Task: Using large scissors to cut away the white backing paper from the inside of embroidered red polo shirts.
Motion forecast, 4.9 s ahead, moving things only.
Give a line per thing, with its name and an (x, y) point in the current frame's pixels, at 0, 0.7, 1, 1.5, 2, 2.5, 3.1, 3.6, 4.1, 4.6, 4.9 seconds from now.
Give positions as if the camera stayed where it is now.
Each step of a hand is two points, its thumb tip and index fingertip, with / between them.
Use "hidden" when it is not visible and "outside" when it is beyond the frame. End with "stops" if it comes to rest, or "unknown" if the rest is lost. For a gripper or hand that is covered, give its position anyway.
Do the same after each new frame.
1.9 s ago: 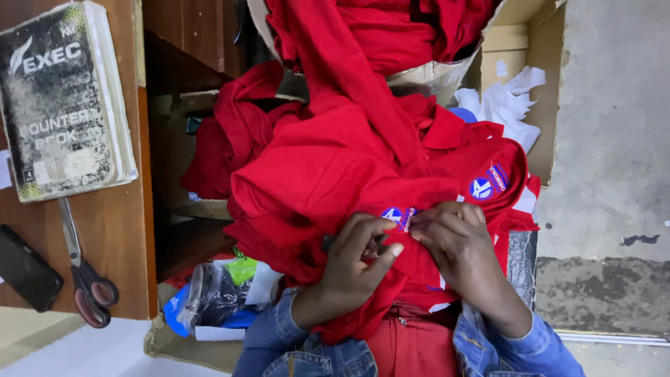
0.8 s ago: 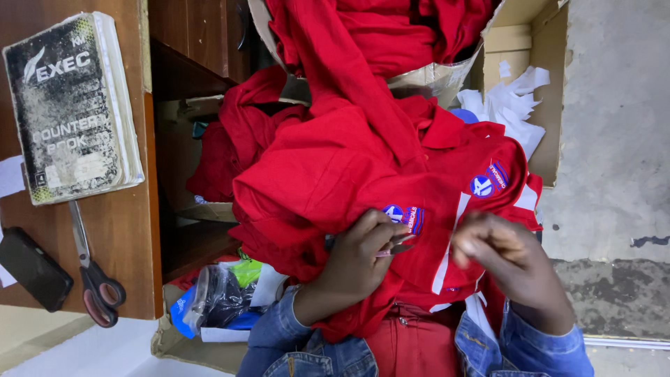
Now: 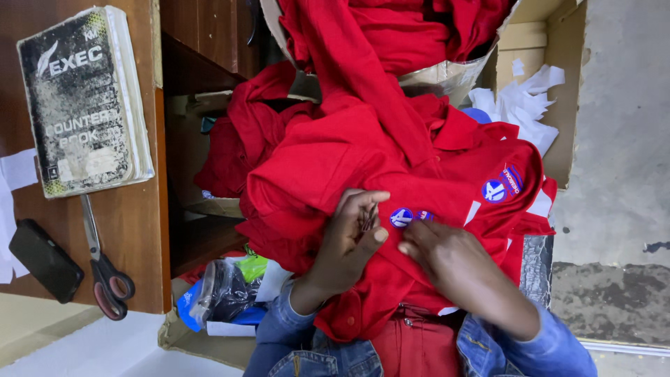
pink thread snips: (367, 219) (393, 256) (404, 273) (422, 300) (417, 315) (401, 236) (414, 228) (416, 226) (416, 229) (412, 224) (414, 222)
red embroidered polo shirt: (343, 180) (345, 188) (347, 186) (350, 186) (348, 189) (355, 176) (364, 172) stops
left hand: (383, 229)/(385, 196) (413, 255)/(407, 258) (406, 242)/(409, 243) (428, 305)/(441, 279) (423, 293)/(435, 288) (410, 250)/(407, 204) (415, 240)/(411, 209) (417, 239)/(413, 208) (418, 241)/(412, 209) (413, 236)/(408, 210) (414, 234)/(411, 208)
right hand: (402, 249)/(413, 245) (433, 267)/(424, 240) (435, 266)/(436, 264) (521, 212)/(503, 218) (424, 244)/(428, 225) (422, 211)/(428, 198) (441, 203)/(458, 179) stops

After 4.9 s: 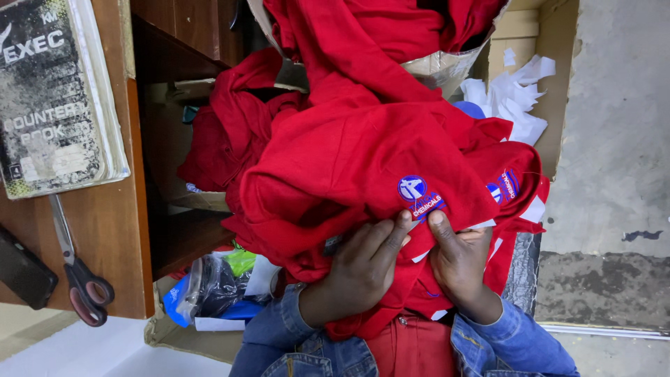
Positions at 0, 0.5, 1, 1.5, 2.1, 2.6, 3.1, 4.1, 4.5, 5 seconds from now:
pink thread snips: (408, 228) (406, 227) (408, 227) (405, 223) (405, 224) (400, 218) (405, 215) (405, 225) stops
left hand: (408, 240)/(405, 215) (406, 237)/(403, 209) (407, 239)/(405, 209) (405, 232)/(409, 206) (404, 232)/(410, 208) (401, 226)/(403, 197) (405, 226)/(409, 203) stops
right hand: (434, 210)/(453, 181) (437, 207)/(451, 183) (435, 211)/(440, 209) (437, 212)/(453, 184) (435, 214)/(451, 186) (429, 219)/(441, 193) (430, 215)/(441, 188) (435, 213)/(448, 186) (434, 214)/(446, 186) (431, 214)/(440, 188)

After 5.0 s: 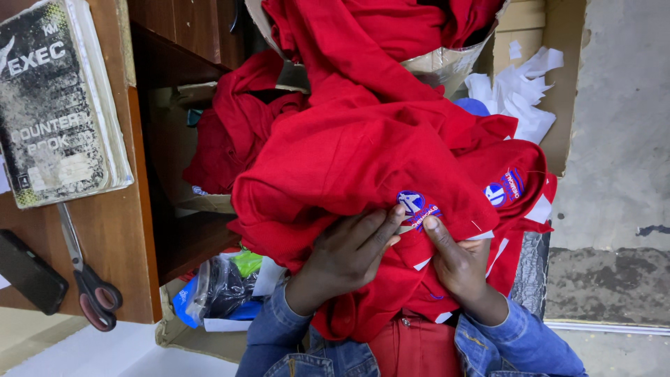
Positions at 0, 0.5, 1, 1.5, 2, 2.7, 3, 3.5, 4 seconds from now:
pink thread snips: (402, 228) (396, 224) (401, 220) (401, 220) (359, 221) (394, 227) (394, 225) stops
left hand: (405, 235)/(408, 212) (403, 233)/(405, 205) (398, 232)/(409, 210) (392, 235)/(409, 210) (380, 240)/(376, 194) (406, 233)/(405, 197) (414, 235)/(414, 189) (402, 229)/(401, 196) (397, 231)/(401, 202)
right hand: (433, 217)/(441, 191) (429, 218)/(439, 191) (431, 219)/(445, 189) (430, 218)/(444, 189) (445, 226)/(452, 200) (432, 228)/(435, 190) (436, 224)/(431, 190) (439, 213)/(438, 191) (448, 212)/(448, 193)

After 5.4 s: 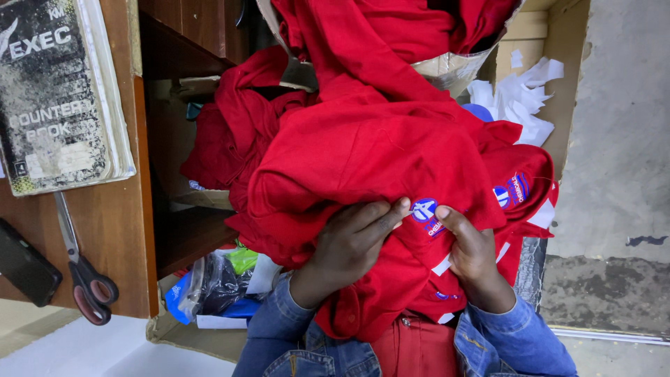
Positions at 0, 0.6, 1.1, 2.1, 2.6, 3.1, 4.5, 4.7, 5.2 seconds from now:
pink thread snips: (402, 217) (405, 216) (396, 217) (421, 277) (356, 230) (347, 248) (378, 263) (362, 224) (374, 247)
red embroidered polo shirt: (360, 174) (362, 172) (361, 171) (366, 192) (340, 199) (335, 197) (354, 212) (349, 205) (353, 193)
white backing paper: hidden hidden hidden (466, 263) (415, 252) (448, 225) (451, 254) (442, 249) (450, 233)
left hand: (397, 221)/(411, 201) (397, 223)/(410, 203) (403, 229)/(403, 195) (429, 268)/(433, 246) (375, 226)/(383, 225) (377, 238)/(372, 220) (398, 274)/(398, 241) (387, 235)/(383, 240) (379, 261)/(380, 226)
right hand: (451, 213)/(454, 193) (448, 219)/(448, 201) (464, 213)/(450, 197) (532, 264)/(449, 195) (453, 316)/(444, 263) (454, 231)/(452, 219) (440, 255)/(436, 251) (431, 250)/(425, 244) (418, 243)/(426, 259)

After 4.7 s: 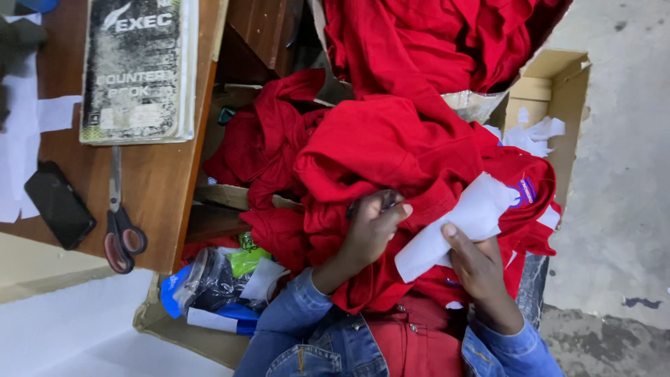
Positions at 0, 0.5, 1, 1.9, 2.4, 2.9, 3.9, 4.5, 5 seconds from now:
large black-handled scissors: (116, 212) (116, 212) (116, 212) (89, 231) (360, 259) (355, 261) (404, 227) (407, 226) (374, 224)
pink thread snips: (389, 201) (404, 214) (156, 188) (160, 205) stops
red embroidered polo shirt: (382, 180) (387, 171) (379, 181) (374, 194) (383, 183) (380, 178) stops
white backing paper: (461, 224) (466, 219) (453, 215) (457, 226) (479, 196) (472, 195) (468, 206) (459, 216) (457, 221)
left hand: (412, 211)/(407, 217) (407, 224)/(411, 194) (158, 192)/(137, 179) (150, 267)/(149, 250) (343, 294)/(329, 286) (333, 297)/(319, 293) (366, 259)/(360, 250) (373, 258)/(372, 244) (325, 240)/(334, 215)
right hand: (451, 225)/(445, 219) (436, 225)/(441, 243) (413, 231)/(433, 262) (423, 238)/(428, 254) (472, 190)/(458, 190) (460, 198)/(445, 211) (435, 223)/(449, 253) (427, 229)/(409, 212) (504, 207)/(465, 204)

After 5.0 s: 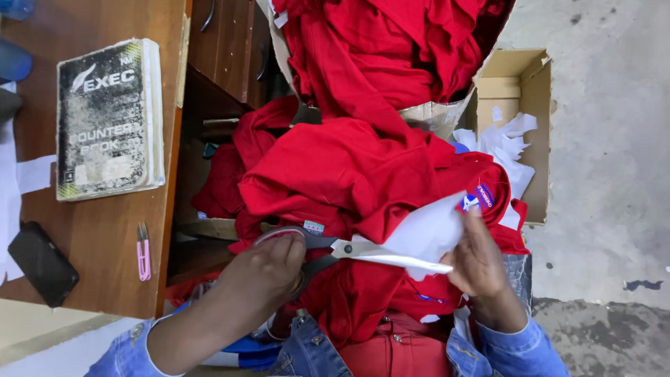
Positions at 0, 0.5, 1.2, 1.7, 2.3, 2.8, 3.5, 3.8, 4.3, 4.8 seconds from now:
large black-handled scissors: (343, 249) (346, 266) (335, 253) (338, 252) (342, 246) (337, 256) (327, 221) (357, 146) (366, 222) (325, 251)
red embroidered polo shirt: (345, 199) (354, 204) (334, 203) (333, 200) (328, 197) (335, 203) (361, 205) (347, 210) (357, 198) (351, 201)
white backing paper: (427, 235) (489, 232) (392, 209) (396, 212) (384, 220) (418, 236) (411, 220) (395, 207) (422, 177) (422, 176)
left hand: (296, 272)/(302, 246) (304, 298)/(316, 254) (311, 291)/(314, 273) (310, 290)/(305, 284) (317, 283)/(315, 270) (291, 282)/(287, 274) (317, 273)/(320, 253) (367, 216)/(349, 175) (354, 260)/(341, 238) (305, 281)/(304, 276)
right hand: (469, 217)/(433, 217) (469, 245)/(465, 235) (384, 231)/(410, 252) (383, 236)/(421, 256) (370, 243)/(386, 257) (431, 227)/(417, 218) (411, 216)/(407, 209) (391, 213)/(388, 215) (416, 182)/(417, 169) (422, 169)/(418, 150)

